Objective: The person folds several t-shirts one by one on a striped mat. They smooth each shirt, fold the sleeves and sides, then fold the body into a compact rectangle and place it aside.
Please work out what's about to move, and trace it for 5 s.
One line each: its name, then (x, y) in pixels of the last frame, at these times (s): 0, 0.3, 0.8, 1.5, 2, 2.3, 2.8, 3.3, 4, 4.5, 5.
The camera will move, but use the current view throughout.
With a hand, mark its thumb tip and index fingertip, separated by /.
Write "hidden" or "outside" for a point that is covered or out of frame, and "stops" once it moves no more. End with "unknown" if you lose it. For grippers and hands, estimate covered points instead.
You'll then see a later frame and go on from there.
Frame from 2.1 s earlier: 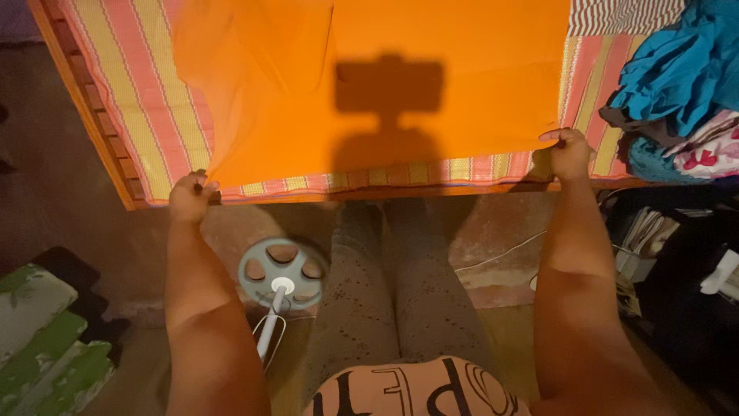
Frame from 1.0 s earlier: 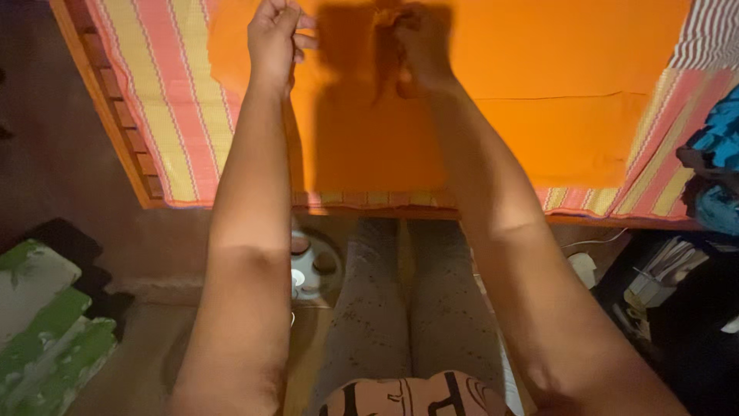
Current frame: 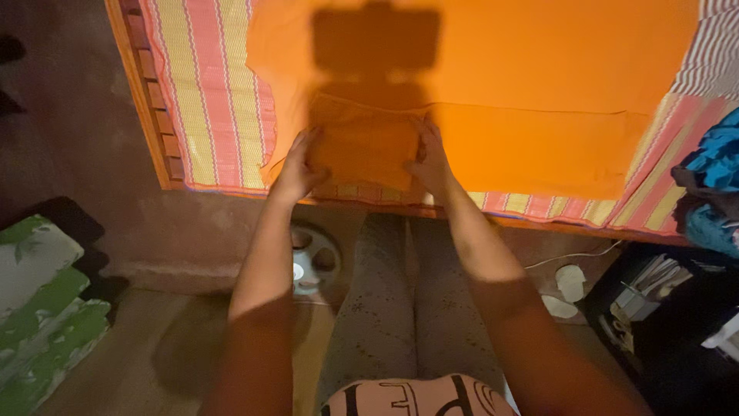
orange Pink Panther t-shirt: (450, 75) (461, 73) (459, 90) (459, 93) (450, 125) (445, 125) (450, 117) (457, 118) (459, 122) (497, 119) (458, 131)
left hand: (326, 173)/(320, 129) (326, 150)/(320, 123) outside (350, 14)/outside (339, 164)/(324, 151) (328, 129)/(310, 127) (296, 117)/(285, 120) (322, 95)/(321, 78) (473, 145)/(483, 138) (512, 153)/(516, 138) (537, 176)/(544, 150)
right hand: (407, 165)/(414, 124) (410, 152)/(414, 121) (605, 19)/outside (650, 38)/(647, 32) (591, 145)/(606, 136) (573, 121)/(573, 118) (390, 119)/(398, 108) (419, 132)/(425, 92) (590, 133)/(592, 133) (618, 146)/(632, 145) (599, 134)/(615, 130)

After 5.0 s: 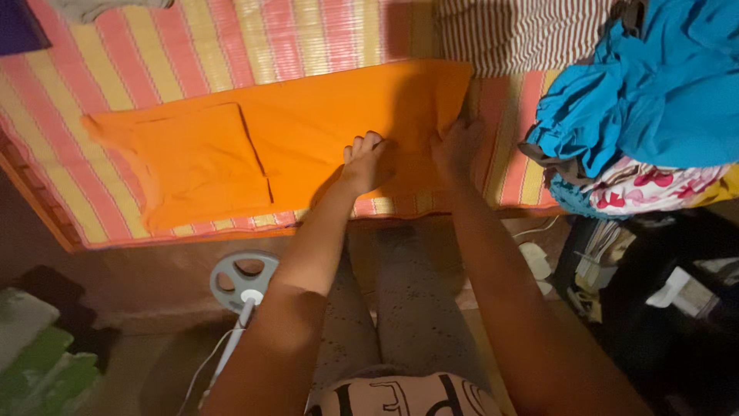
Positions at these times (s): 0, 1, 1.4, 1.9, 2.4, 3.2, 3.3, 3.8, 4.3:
orange Pink Panther t-shirt: (300, 144) (269, 140) (267, 144) (268, 147) (265, 141) (209, 164) (226, 151) (220, 136) (219, 145)
left hand: (391, 174)/(392, 145) (344, 157)/(337, 141) (329, 169)/(325, 152) (311, 166)/(291, 152) (348, 182)/(336, 156) (275, 203)/(277, 191) (249, 203)/(257, 192) (206, 196)/(210, 194) (205, 176)/(197, 175)
right hand: (442, 119)/(457, 112) (341, 119)/(343, 103) (326, 105)/(325, 90) (288, 93)/(283, 59) (355, 106)/(375, 79) (215, 127)/(206, 98) (187, 139)/(176, 112) (243, 138)/(243, 102) (241, 154)/(241, 128)

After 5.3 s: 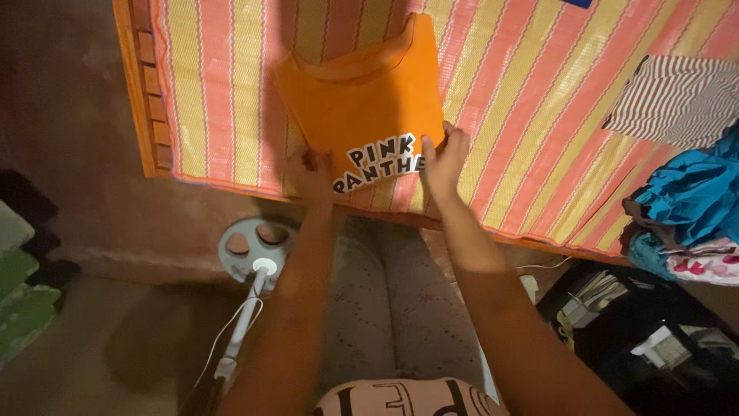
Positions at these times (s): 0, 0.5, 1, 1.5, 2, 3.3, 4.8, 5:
orange Pink Panther t-shirt: (367, 113) (362, 107) (355, 105) (355, 116) (361, 130) outside outside outside
left hand: (324, 152)/(314, 154) (310, 157)/(307, 157) (293, 102)/(281, 98) (318, 150)/(302, 144) (339, 194)/(326, 183) outside outside (215, 47)/(214, 4)
right hand: (425, 139)/(445, 126) (432, 128)/(437, 125) (420, 38)/(421, 33) (429, 98)/(442, 100) (419, 135)/(428, 139) outside outside (282, 115)/(296, 70)

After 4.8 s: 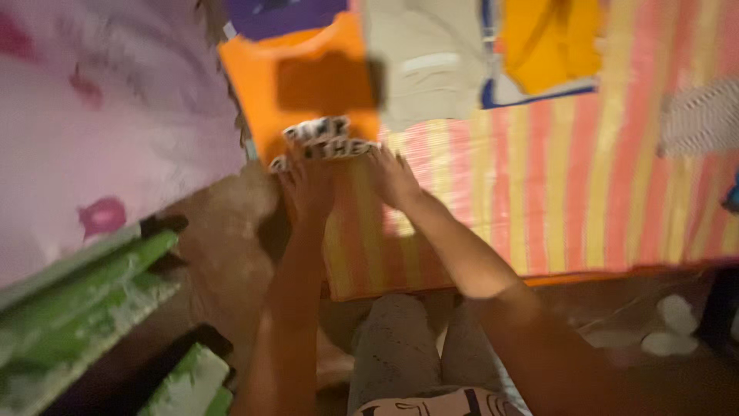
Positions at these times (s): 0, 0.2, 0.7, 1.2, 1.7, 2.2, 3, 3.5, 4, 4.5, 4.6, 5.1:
orange Pink Panther t-shirt: (309, 95) (338, 144) stops
bright blue t-shirt: (732, 196) (732, 196) (732, 196) outside outside outside (561, 270) outside outside outside outside outside
brown garment: hidden hidden hidden hidden outside outside (568, 242) (733, 322) outside outside stops
left hand: (330, 172)/(318, 148) (389, 216)/(385, 192) (622, 277)/(643, 263) outside outside outside (495, 302)/(518, 278) outside outside unknown
right hand: (378, 185)/(368, 163) (434, 238)/(434, 204) (686, 253)/(706, 238) outside outside outside (534, 266)/(527, 250) (720, 281)/(730, 267) outside outside outside outside

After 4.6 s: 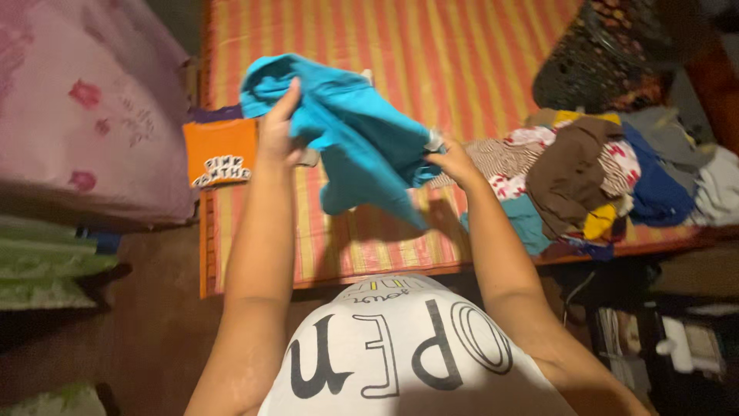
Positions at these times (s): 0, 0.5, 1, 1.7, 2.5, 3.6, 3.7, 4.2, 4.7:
bright blue t-shirt: (346, 133) (360, 195) (348, 184) (361, 182) (361, 164) (421, 133) (410, 133) (358, 178) (356, 184)
left hand: (299, 89)/(317, 87) (336, 192)/(340, 154) (320, 174)/(309, 167) (304, 170)/(314, 159) (244, 142)/(240, 132) (315, 83)/(328, 91) (308, 83)/(323, 84) (272, 226)/(274, 228) (335, 241)/(323, 235)
right hand: (424, 155)/(421, 145) (359, 164)/(348, 156) (372, 157)/(366, 148) (413, 154)/(395, 127) (457, 110)/(460, 106) (519, 121)/(524, 115) (474, 154)/(480, 146) (322, 260)/(316, 249) (432, 239)/(442, 232)

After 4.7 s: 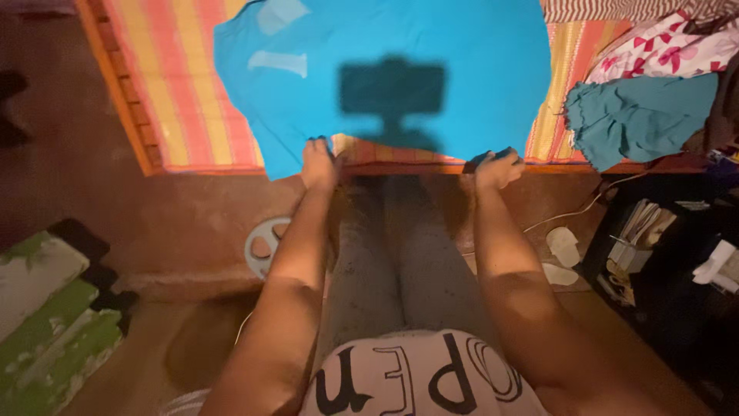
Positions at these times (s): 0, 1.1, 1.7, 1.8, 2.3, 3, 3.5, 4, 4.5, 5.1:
bright blue t-shirt: (387, 72) (402, 61) (405, 53) (404, 50) (422, 98) (467, 275) (439, 370) (392, 334) outside (380, 137)
left hand: (344, 156)/(325, 144) (316, 157)/(315, 154) (302, 131)/(302, 144) (310, 129)/(312, 144) (240, 149)/(229, 147) (153, 296)/(132, 311) (405, 364)/(430, 370) (245, 293)/(229, 295) (66, 366)/(26, 389) outside
right hand: (485, 154)/(504, 146) (497, 158)/(512, 149) (521, 126)/(531, 131) (525, 120)/(533, 127) (623, 129)/(637, 124) outside (408, 306)/(423, 270) (477, 276)/(486, 259) (674, 314)/(679, 299) (567, 48)/(575, 26)

